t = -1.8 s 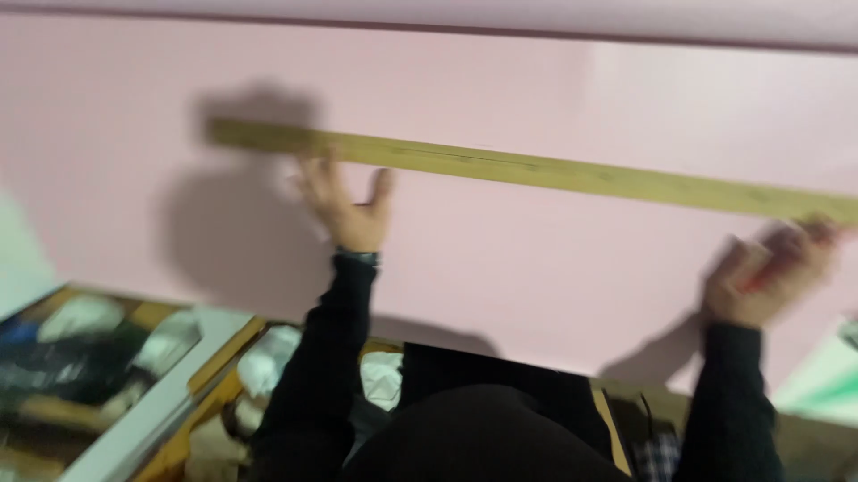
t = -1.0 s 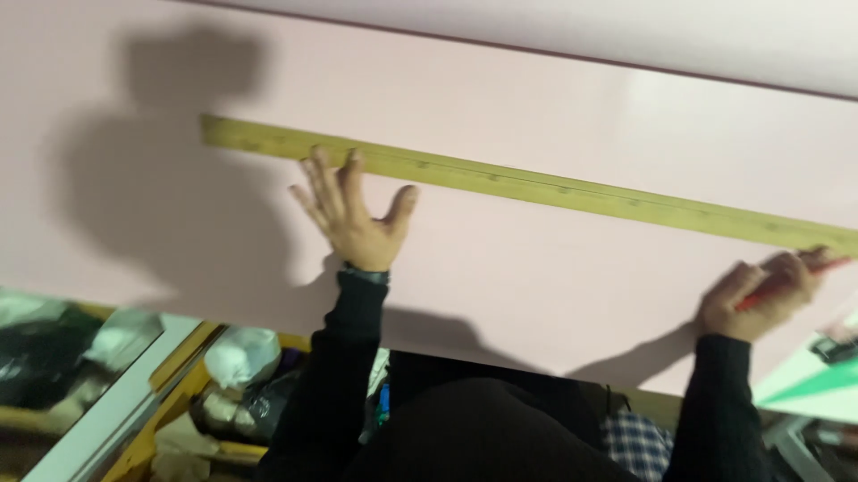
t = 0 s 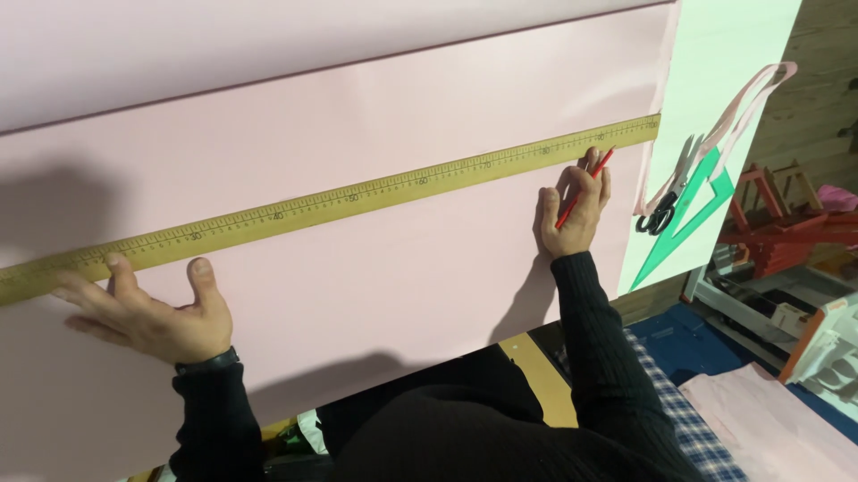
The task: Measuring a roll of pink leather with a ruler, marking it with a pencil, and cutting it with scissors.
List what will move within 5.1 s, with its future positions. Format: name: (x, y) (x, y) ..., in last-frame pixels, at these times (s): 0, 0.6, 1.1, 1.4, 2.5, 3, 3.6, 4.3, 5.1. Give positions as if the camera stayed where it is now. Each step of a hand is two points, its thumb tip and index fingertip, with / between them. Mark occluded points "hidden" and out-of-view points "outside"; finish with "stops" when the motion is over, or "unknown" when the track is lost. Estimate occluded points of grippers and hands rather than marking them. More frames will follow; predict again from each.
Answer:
long wooden ruler: (277, 217) (346, 198) (334, 196) (340, 192) (323, 209) (340, 223) (322, 208) (316, 214) (317, 198)
red pencil: (585, 189) (582, 196) (704, 128) (693, 111) (612, 137) (538, 145) (340, 182) (487, 272) (501, 300)
left hand: (200, 267)/(122, 264) (197, 271)/(122, 254) (200, 274)/(130, 260) (226, 240)/(114, 263) (227, 246)/(127, 254) (245, 260)/(152, 270) (243, 246)/(151, 251) (226, 249)/(129, 256) (219, 241)/(115, 242)
right hand: (551, 190)/(573, 170) (550, 198)/(572, 178) (696, 118)/(671, 119) (678, 103)/(660, 111) (600, 142)/(598, 148) (536, 153)/(543, 160) (347, 191)/(358, 191) (479, 271)/(472, 251) (480, 301)/(486, 278)

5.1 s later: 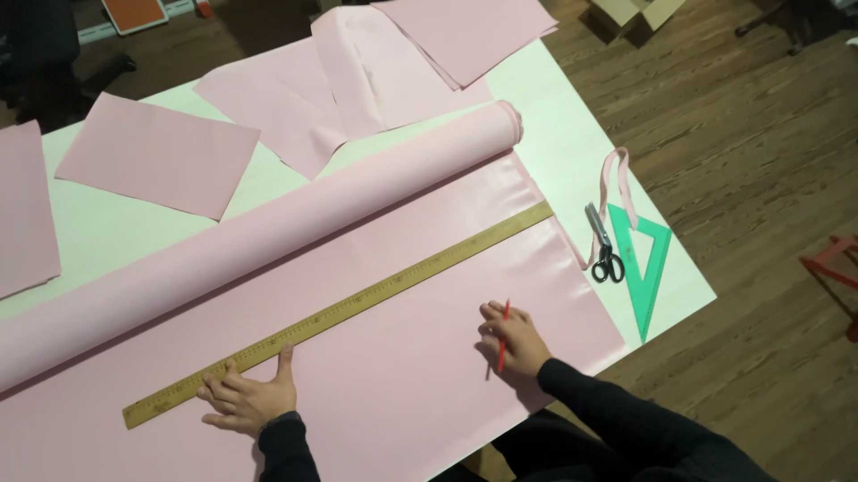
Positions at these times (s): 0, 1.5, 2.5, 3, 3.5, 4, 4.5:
long wooden ruler: (351, 307) (348, 299) (336, 319) (353, 322) (372, 349) (365, 371) (351, 400)
red pencil: (504, 336) (310, 297) (579, 167) (650, 225) (471, 244) (459, 273) (426, 308)
left hand: (290, 350)/(228, 366) (280, 333)/(218, 357) (286, 341)/(226, 358) (293, 363)/(240, 365) (293, 432)/(255, 428) (248, 431)/(231, 437) (278, 474)/(247, 470)
right hand: (486, 342)/(485, 322) (237, 311)/(234, 312) (535, 183)/(541, 178) (629, 219)/(621, 213) (485, 271)/(472, 246) (475, 296)/(463, 293) (423, 331)/(421, 327)

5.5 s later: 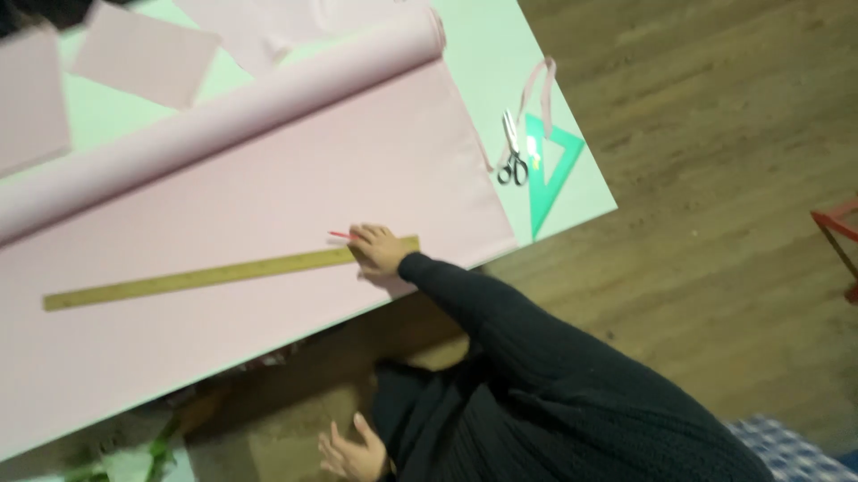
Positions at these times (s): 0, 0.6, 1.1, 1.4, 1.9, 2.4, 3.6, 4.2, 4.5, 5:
long wooden ruler: (235, 273) (379, 286) stops
red pencil: (349, 237) (415, 218) stops
black-handled scissors: (512, 151) (542, 156) (624, 172) (634, 210) (613, 194) (595, 179) (583, 186) (580, 184) (580, 178) (578, 165)
green set square: (551, 161) (551, 161) (551, 161) (551, 161) (634, 120) (653, 93) stops
thin pink leather strip: (539, 78) (539, 78) (539, 78) (539, 78) (647, 82) (646, 87) (642, 91) (647, 93) (648, 97) (649, 101)
left hand: (357, 415)/(331, 423) (470, 292)/(458, 285) (572, 203)/(567, 200) (592, 151)/(586, 128) (606, 145)/(601, 141) (623, 168)/(620, 165) (635, 176)/(629, 168) (638, 178)/(631, 172) (639, 181)/(631, 173) (642, 193)/(631, 178)
right hand: (359, 274)/(350, 239) (527, 180)/(544, 176) (615, 213)/(625, 215) (614, 254)/(626, 252) (610, 225)/(601, 215) (604, 239)/(597, 223) (609, 246)/(599, 225) (603, 243)/(593, 223) (601, 241)/(592, 218) (589, 226)/(585, 215)

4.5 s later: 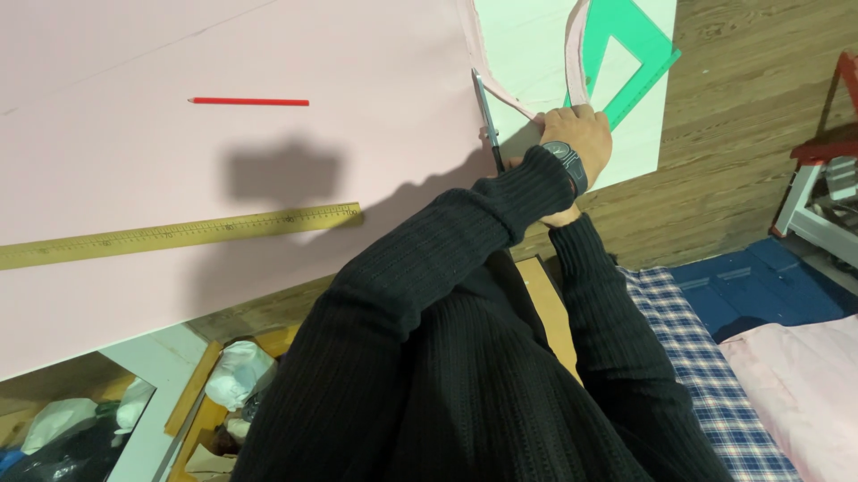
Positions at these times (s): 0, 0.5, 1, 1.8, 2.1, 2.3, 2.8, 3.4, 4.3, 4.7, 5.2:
black-handled scissors: (488, 126) (485, 112) (470, 94) (454, 73) (455, 70) (455, 61) (458, 51) (459, 32) (514, 197) (478, 82) (429, 40)
thin pink leather strip: (576, 94) (580, 102) (571, 110) (575, 116) (581, 125) (591, 129) (611, 136) (623, 141) (523, 87) (431, 83) (431, 83)
left hand: (586, 144)/(584, 126) (583, 162)/(584, 131) (574, 174)/(580, 161) (578, 182)/(578, 177) (580, 188)/(581, 183) (590, 190)/(589, 183) (603, 201)/(611, 190) (612, 205)/(620, 196) (462, 159)/(465, 116) (357, 229)/(337, 203) (351, 340)/(328, 333)
right hand: (508, 201)/(513, 164) (495, 183)/(502, 159) (465, 151)/(472, 149) (447, 128)/(472, 141) (450, 123)/(475, 136) (447, 118)/(473, 132) (452, 107)/(471, 127) (451, 89)/(466, 109) (516, 234)/(521, 235) (474, 125)/(493, 108) (441, 85)/(454, 63)

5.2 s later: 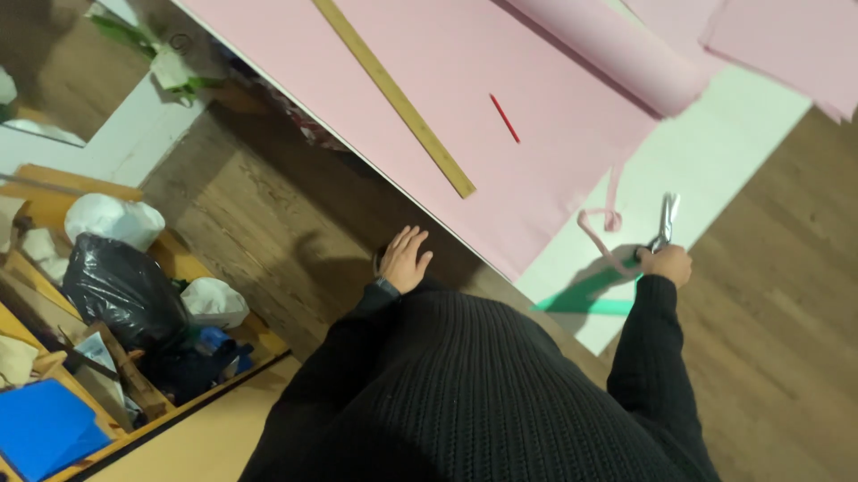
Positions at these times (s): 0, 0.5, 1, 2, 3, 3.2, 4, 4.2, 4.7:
red pencil: (504, 118) (539, 131) (562, 113) (541, 49) (541, 49) (541, 49) (541, 49) (541, 49) hidden
black-handled scissors: (664, 233) (669, 269) (669, 269) (669, 269) (663, 201) (684, 189) (508, 34) (525, 12) outside
thin pink leather strip: (593, 225) (593, 225) (593, 225) (593, 225) (593, 225) (605, 200) (549, 87) (556, 65) outside
left hand: (429, 255)/(424, 234) (290, 245)/(280, 223) (209, 158)/(198, 142) outside (343, 96)/(337, 75) (333, 107)/(327, 88) (250, 102)/(250, 91) (241, 84)/(240, 70) outside
right hand: (640, 252)/(658, 255) (542, 140)/(562, 128) (553, 140)/(565, 142) (509, 193)/(529, 203) (644, 209)/(651, 219) (666, 203)/(675, 212) (478, 15)/(483, 25) (491, 2)/(505, 1) outside

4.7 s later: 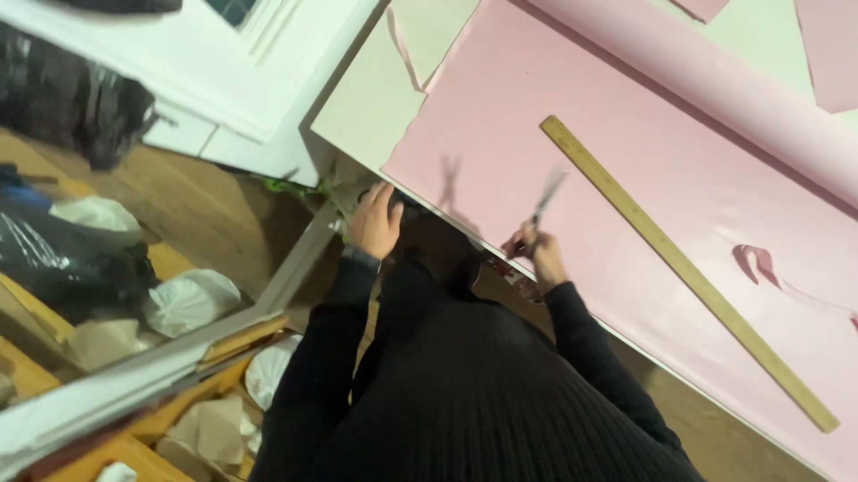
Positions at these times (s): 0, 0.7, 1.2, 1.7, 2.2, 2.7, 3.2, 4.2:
black-handled scissors: (539, 217) (442, 113) (444, 68) (445, 59) (448, 50) (460, 29) (478, 10) outside
thin pink leather strip: (404, 56) (433, 56) (417, 50) (415, 49) (418, 51) (418, 43) (420, 35) (424, 25)
left hand: (400, 205)/(390, 184) (433, 68)/(427, 70) (420, 62)/(412, 66) (419, 63)/(410, 66) (417, 67)/(410, 66) (412, 56)/(404, 63) (407, 52)/(398, 62) (397, 49)/(391, 64)
right hand: (529, 224)/(516, 241) (450, 133)/(427, 161) (448, 86)/(425, 121) (446, 75)/(431, 111) (449, 64)/(433, 105) (460, 41)/(446, 84) (476, 21)/(462, 65) outside/(479, 45)

